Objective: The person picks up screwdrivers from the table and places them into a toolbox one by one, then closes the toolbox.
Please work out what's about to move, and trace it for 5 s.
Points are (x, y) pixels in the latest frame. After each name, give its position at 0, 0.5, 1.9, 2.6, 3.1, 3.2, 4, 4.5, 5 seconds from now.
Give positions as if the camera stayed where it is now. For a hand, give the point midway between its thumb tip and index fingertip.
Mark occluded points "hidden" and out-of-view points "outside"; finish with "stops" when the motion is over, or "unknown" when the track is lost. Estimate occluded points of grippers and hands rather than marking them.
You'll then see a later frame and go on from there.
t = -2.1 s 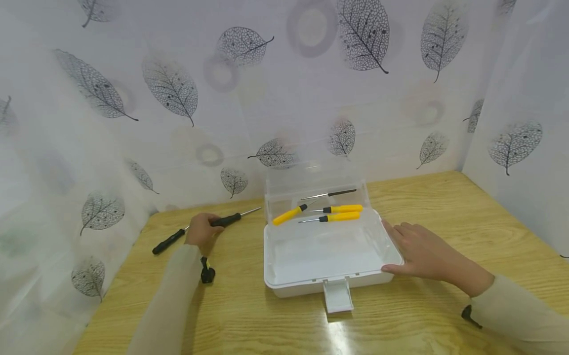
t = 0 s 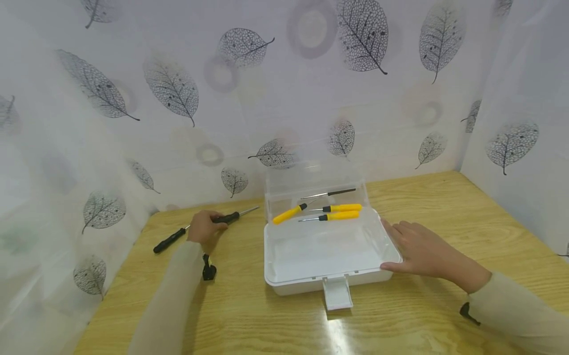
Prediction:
screwdriver with a thick black handle: (233, 217) (232, 216) (231, 216) (229, 218) (228, 220) (228, 220) (230, 218) (238, 217) (251, 214)
left hand: (225, 221) (224, 220) (223, 223) (220, 227) (218, 229) (217, 230) (220, 228) (227, 226) (238, 223)

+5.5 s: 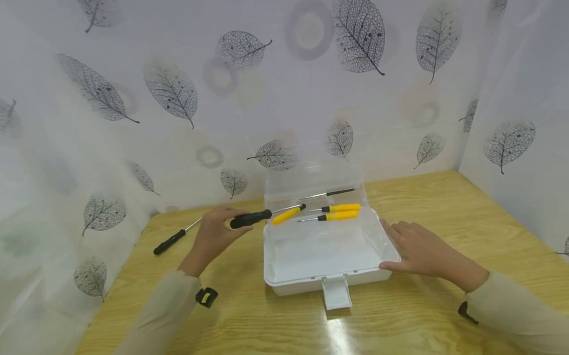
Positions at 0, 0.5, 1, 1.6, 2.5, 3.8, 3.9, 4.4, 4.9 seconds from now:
screwdriver with a thick black handle: (263, 215) (275, 213) (284, 212) (294, 212) (300, 212) stops
left hand: (250, 222) (261, 219) (272, 217) (281, 216) (288, 217) stops

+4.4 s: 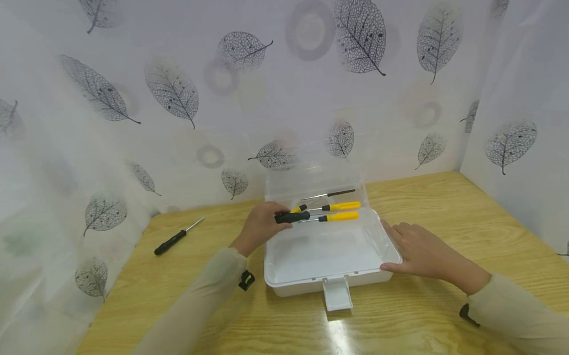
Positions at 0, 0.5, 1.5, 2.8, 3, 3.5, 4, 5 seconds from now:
left hand: (291, 221) (290, 221) (287, 218) (250, 214) (240, 213) (211, 210) (195, 214) (177, 223)

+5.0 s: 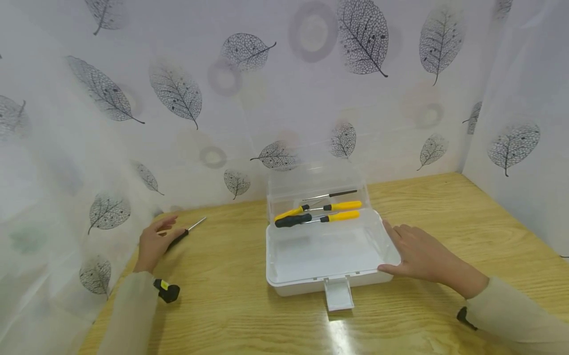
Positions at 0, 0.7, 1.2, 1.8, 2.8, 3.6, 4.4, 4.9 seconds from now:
left hand: (180, 222) (174, 228) (174, 234) (176, 237) (174, 240) (174, 244) (173, 243) (174, 237)

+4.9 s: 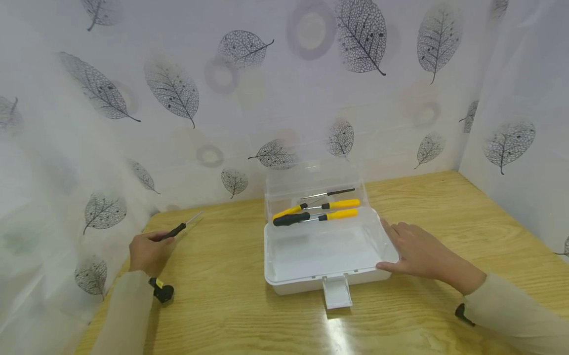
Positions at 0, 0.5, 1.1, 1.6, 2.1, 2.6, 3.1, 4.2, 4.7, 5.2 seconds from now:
screwdriver with a slim black handle: (178, 230) (184, 229) (194, 223) (206, 218) (220, 215) (232, 214) (245, 214) (276, 216) (288, 217) (294, 218)
left hand: (171, 236) (174, 235) (184, 230) (195, 226) (209, 222) (220, 220) (233, 221) (263, 221) (275, 221) (282, 221)

